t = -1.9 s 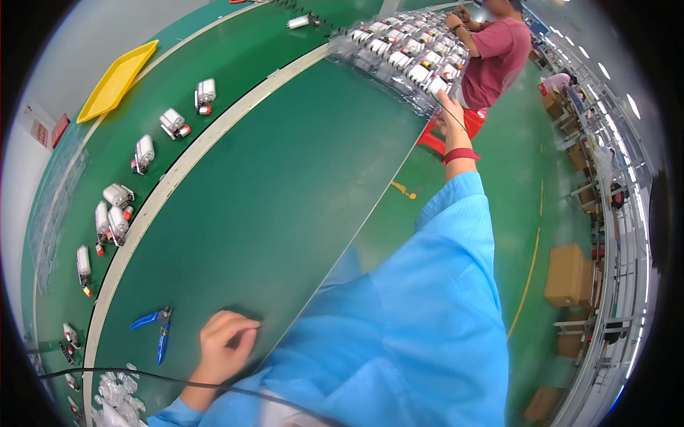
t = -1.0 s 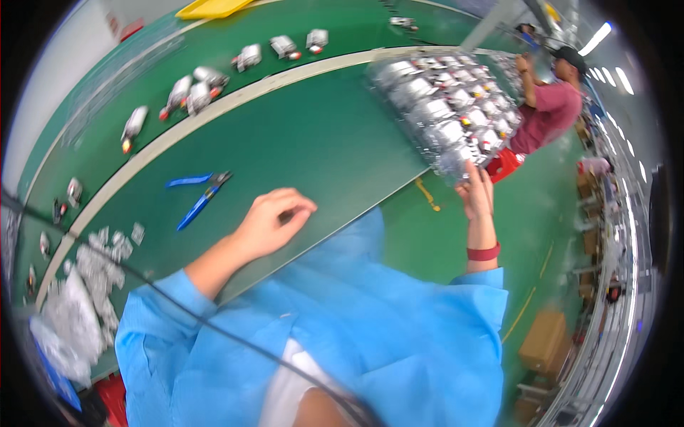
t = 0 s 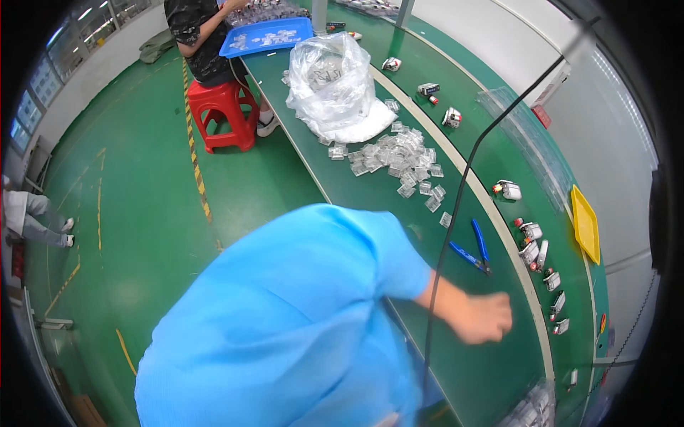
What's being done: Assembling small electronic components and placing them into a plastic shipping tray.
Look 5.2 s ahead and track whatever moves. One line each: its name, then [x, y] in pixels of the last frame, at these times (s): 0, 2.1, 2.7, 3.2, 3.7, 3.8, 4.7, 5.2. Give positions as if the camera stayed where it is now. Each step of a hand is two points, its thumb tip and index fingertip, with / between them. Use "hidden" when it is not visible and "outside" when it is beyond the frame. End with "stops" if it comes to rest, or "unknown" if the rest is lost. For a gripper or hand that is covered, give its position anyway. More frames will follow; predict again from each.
clear plastic tray of components: [529, 411] [514, 391] [498, 381] stops
white component with circuit board: hidden [555, 310] [528, 303] [530, 310] [530, 314] [530, 314] [534, 303] [467, 287]
white component with circuit board: hidden [537, 331] [513, 319] [515, 323] [517, 328] stops
left hand: [484, 341]/[490, 340] [522, 345]/[539, 298] [507, 321]/[506, 282] [508, 337]/[510, 299] [469, 332]/[485, 335] [464, 335]/[480, 339] [479, 320]/[511, 296] [467, 304]/[468, 304]
right hand: [547, 395]/[550, 384] outside outside outside [538, 414]/[537, 418] [548, 353]/[547, 357] [533, 314]/[547, 309] [489, 328]/[505, 325]

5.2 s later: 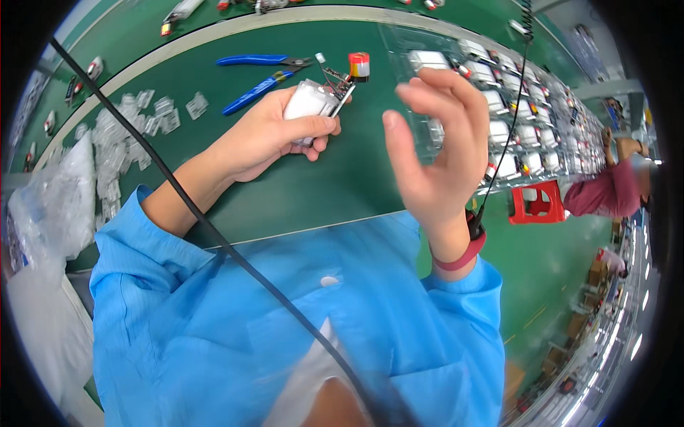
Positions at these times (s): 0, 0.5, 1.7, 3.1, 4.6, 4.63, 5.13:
white component with circuit board: [313, 107] [305, 127] [300, 109] [323, 130] [315, 122] stops
left hand: [333, 125]/[337, 117] [318, 145]/[328, 135] [319, 115]/[334, 110] [332, 154]/[349, 103] [332, 142]/[344, 102] [332, 142]/[343, 102] [326, 138]/[342, 105]
right hand: [391, 117]/[404, 90] [326, 115]/[318, 94] [331, 102]/[318, 86] [346, 132]/[336, 126] [312, 134]/[320, 117] [314, 134]/[321, 118] [344, 133]/[330, 122]

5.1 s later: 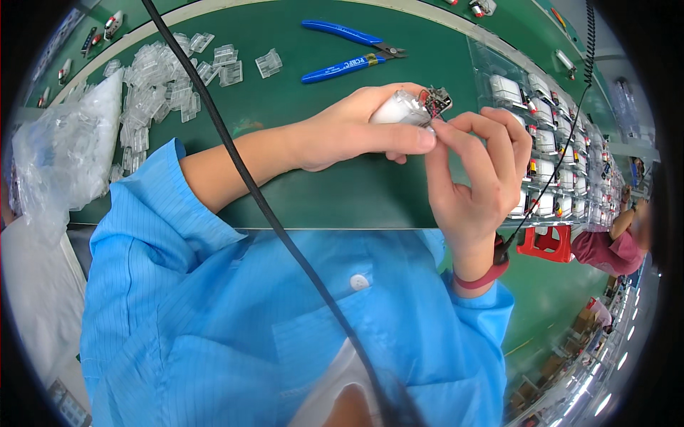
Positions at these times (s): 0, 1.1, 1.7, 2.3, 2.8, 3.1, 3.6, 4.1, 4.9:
white component with circuit board: [404, 112] [411, 125] [407, 124] [408, 121] [396, 113] [370, 49] [334, 17] [348, 29] [381, 53]
blue-handled cutting pliers: [355, 50] [355, 50] [355, 50] [355, 50] [355, 50] [355, 50] [377, 129] [407, 142] [408, 192]
left hand: [426, 140]/[438, 110] [420, 150]/[445, 102] [420, 151]/[443, 111] [419, 147]/[442, 99] [415, 140]/[432, 98] [397, 75]/[400, 36] [350, 24]/[350, 18] [380, 43]/[375, 13] [400, 67]/[400, 21]
right hand: [440, 140]/[439, 127] [448, 141]/[440, 128] [436, 138]/[432, 127] [410, 134]/[415, 126] [410, 127]/[421, 110] [407, 81]/[410, 59] [394, 133]/[372, 118] [405, 146]/[412, 131] [400, 142]/[389, 133]

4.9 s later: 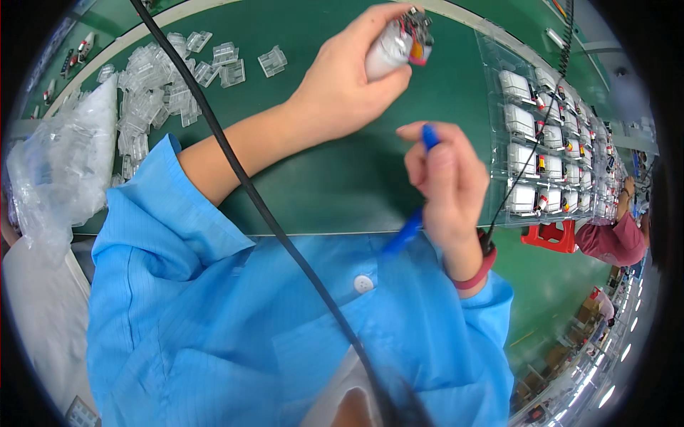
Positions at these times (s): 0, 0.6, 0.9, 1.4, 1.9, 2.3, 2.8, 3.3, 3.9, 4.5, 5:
white component with circuit board: [391, 50] [411, 105] [414, 108] [408, 91] [403, 92] [397, 92] [402, 95] [387, 76] [389, 71] [393, 71] [397, 78]
blue-handled cutting pliers: [422, 197] [441, 190] [430, 180] [442, 177] [425, 163] [438, 173] [430, 162] [431, 157] [424, 137] [413, 130] [430, 140]
left hand: [411, 66]/[410, 17] [412, 122]/[427, 81] [409, 120]/[426, 88] [411, 109]/[423, 72] [409, 114]/[419, 81] [404, 115]/[422, 87] [411, 113]/[424, 93] [395, 110]/[417, 89] [394, 105]/[414, 88] [403, 103]/[417, 81] [410, 46]/[406, 26]
right hand: [415, 146]/[402, 136] [446, 131]/[421, 161] [422, 139]/[430, 155] [448, 118]/[434, 148] [420, 122]/[432, 145] [444, 111]/[432, 143] [420, 124]/[450, 139] [442, 94]/[430, 129] [423, 84]/[421, 107] [421, 89]/[427, 101] [495, 148]/[498, 134]

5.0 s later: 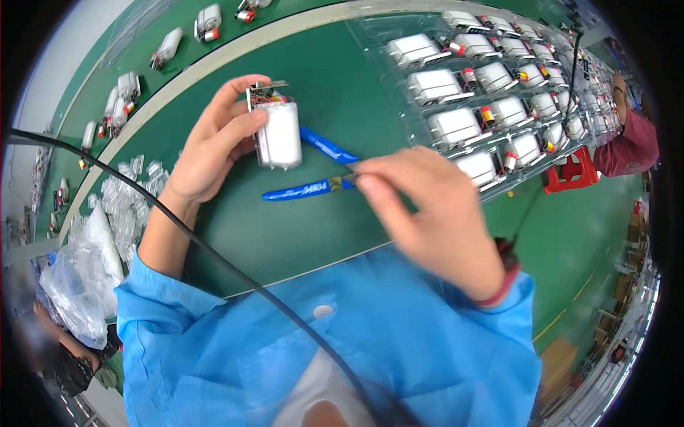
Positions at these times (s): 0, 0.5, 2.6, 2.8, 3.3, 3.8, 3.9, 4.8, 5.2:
white component with circuit board: [277, 130] outside hidden hidden hidden hidden hidden hidden hidden
white component with circuit board: [413, 49] [406, 62] [293, 124] [291, 122] [279, 124] [281, 127] [290, 134] [297, 176] [301, 173]
left hand: [263, 101]/[269, 73] outside [325, 149]/[327, 104] [314, 144]/[315, 100] [305, 139]/[307, 98] [302, 143]/[307, 104] [310, 154]/[314, 112] [266, 121]/[341, 135] [296, 189]/[353, 155]
right hand: [377, 154]/[377, 136] [414, 57]/[437, 57] [339, 137]/[325, 101] [340, 131]/[310, 92] [332, 118]/[336, 102] [330, 141]/[333, 110] [341, 135]/[344, 104] [315, 147]/[303, 141] [337, 165]/[333, 158]

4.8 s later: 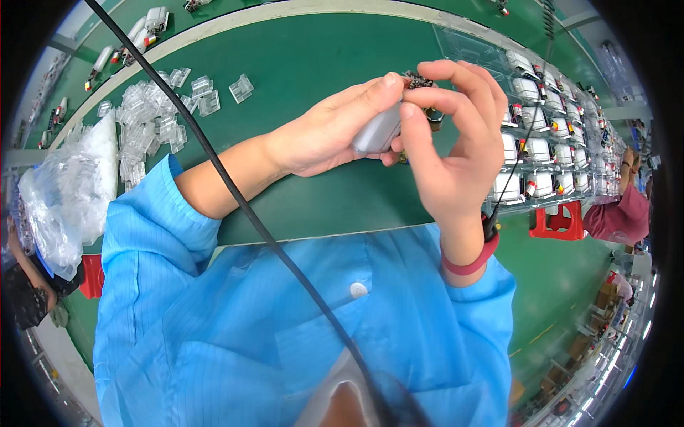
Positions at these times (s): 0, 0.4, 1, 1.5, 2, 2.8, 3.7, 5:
white component with circuit board: [381, 128] [391, 126] [391, 119] [393, 116] [387, 112] [381, 109] [379, 109] [368, 80]
blue-handled cutting pliers: [395, 144] [395, 144] [395, 144] [395, 144] [395, 144] [395, 144] [395, 144] [415, 195]
left hand: [394, 66]/[432, 108] [413, 132]/[437, 128] [397, 147]/[430, 106] [396, 145]/[426, 110] [405, 138]/[425, 96] [401, 139]/[421, 106] [397, 144]/[420, 113] [374, 92]/[374, 51]
right hand: [414, 108]/[412, 98] [430, 130]/[431, 122] [416, 113]/[405, 107] [425, 111]/[414, 102] [402, 122]/[404, 119] [394, 120]/[401, 106] [399, 117]/[414, 60] [402, 157]/[396, 150]

